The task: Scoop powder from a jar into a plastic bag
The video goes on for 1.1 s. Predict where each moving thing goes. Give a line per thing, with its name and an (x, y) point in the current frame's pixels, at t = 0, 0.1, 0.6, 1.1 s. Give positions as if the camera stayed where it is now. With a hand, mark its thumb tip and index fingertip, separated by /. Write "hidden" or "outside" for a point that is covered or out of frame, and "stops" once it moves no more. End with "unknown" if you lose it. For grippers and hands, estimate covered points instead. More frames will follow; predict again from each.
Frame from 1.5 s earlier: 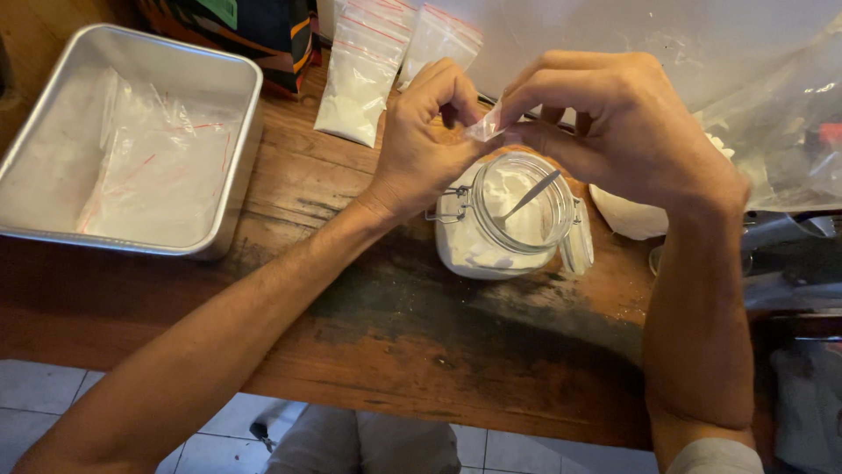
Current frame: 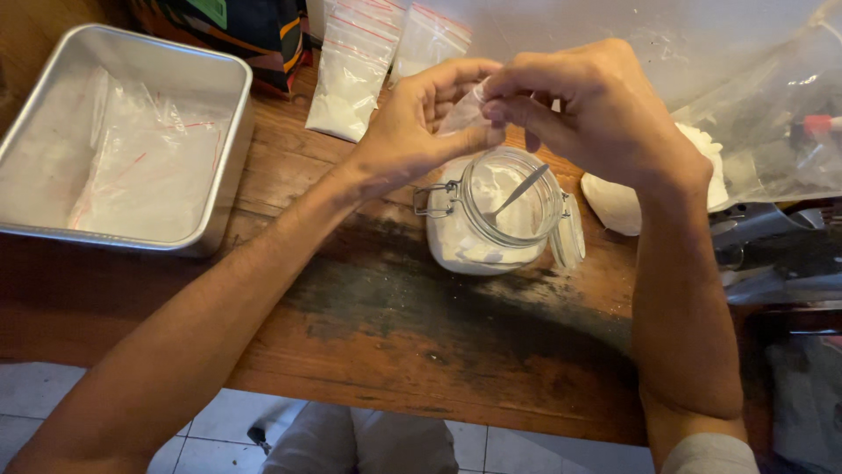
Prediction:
left hand: (506, 143)/(508, 74) (503, 131)/(506, 115) (498, 125)/(507, 116) (502, 131)/(507, 113)

